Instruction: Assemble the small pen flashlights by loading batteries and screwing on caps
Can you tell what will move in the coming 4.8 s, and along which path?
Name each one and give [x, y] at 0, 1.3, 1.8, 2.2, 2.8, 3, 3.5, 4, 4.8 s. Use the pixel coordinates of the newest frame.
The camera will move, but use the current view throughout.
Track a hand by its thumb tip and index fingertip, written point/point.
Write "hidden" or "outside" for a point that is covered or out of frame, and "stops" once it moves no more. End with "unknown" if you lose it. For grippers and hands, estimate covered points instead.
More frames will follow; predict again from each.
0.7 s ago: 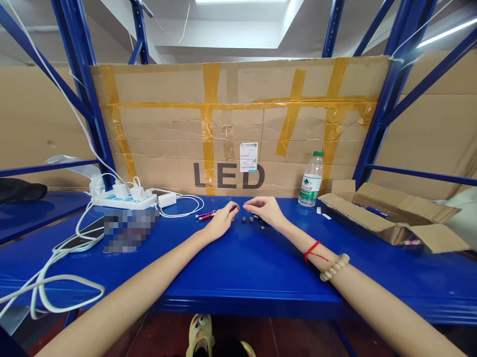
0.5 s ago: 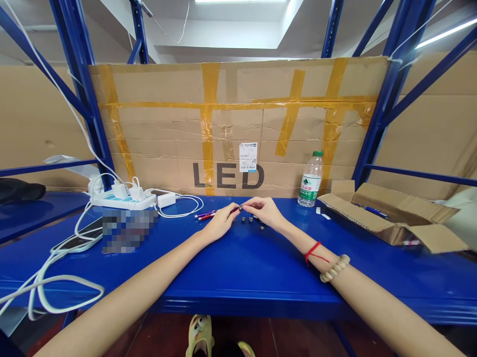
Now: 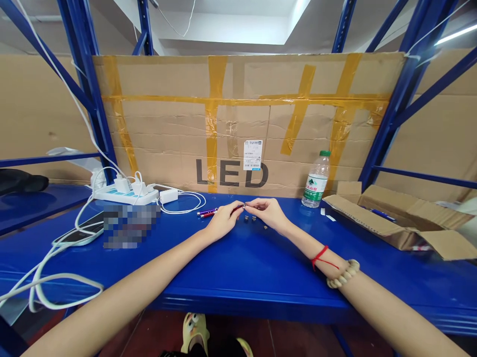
red pen flashlight: [238, 208] [239, 208] [233, 216] [228, 214] [230, 204] stops
left hand: [243, 208]/[246, 211] [245, 209]/[247, 205] [237, 217]/[240, 217] [234, 217]/[233, 213] [239, 204]/[240, 207] [241, 210]/[240, 210] [239, 209]/[240, 210] [241, 210]/[243, 210] [237, 207]/[238, 208]
right hand: [246, 209]/[244, 206] [249, 203]/[251, 209] [251, 216]/[249, 215] [263, 219]/[263, 217] [242, 220]/[239, 214] [242, 223]/[240, 223] [239, 223]/[239, 223] [243, 206]/[241, 205] [244, 222]/[243, 221]

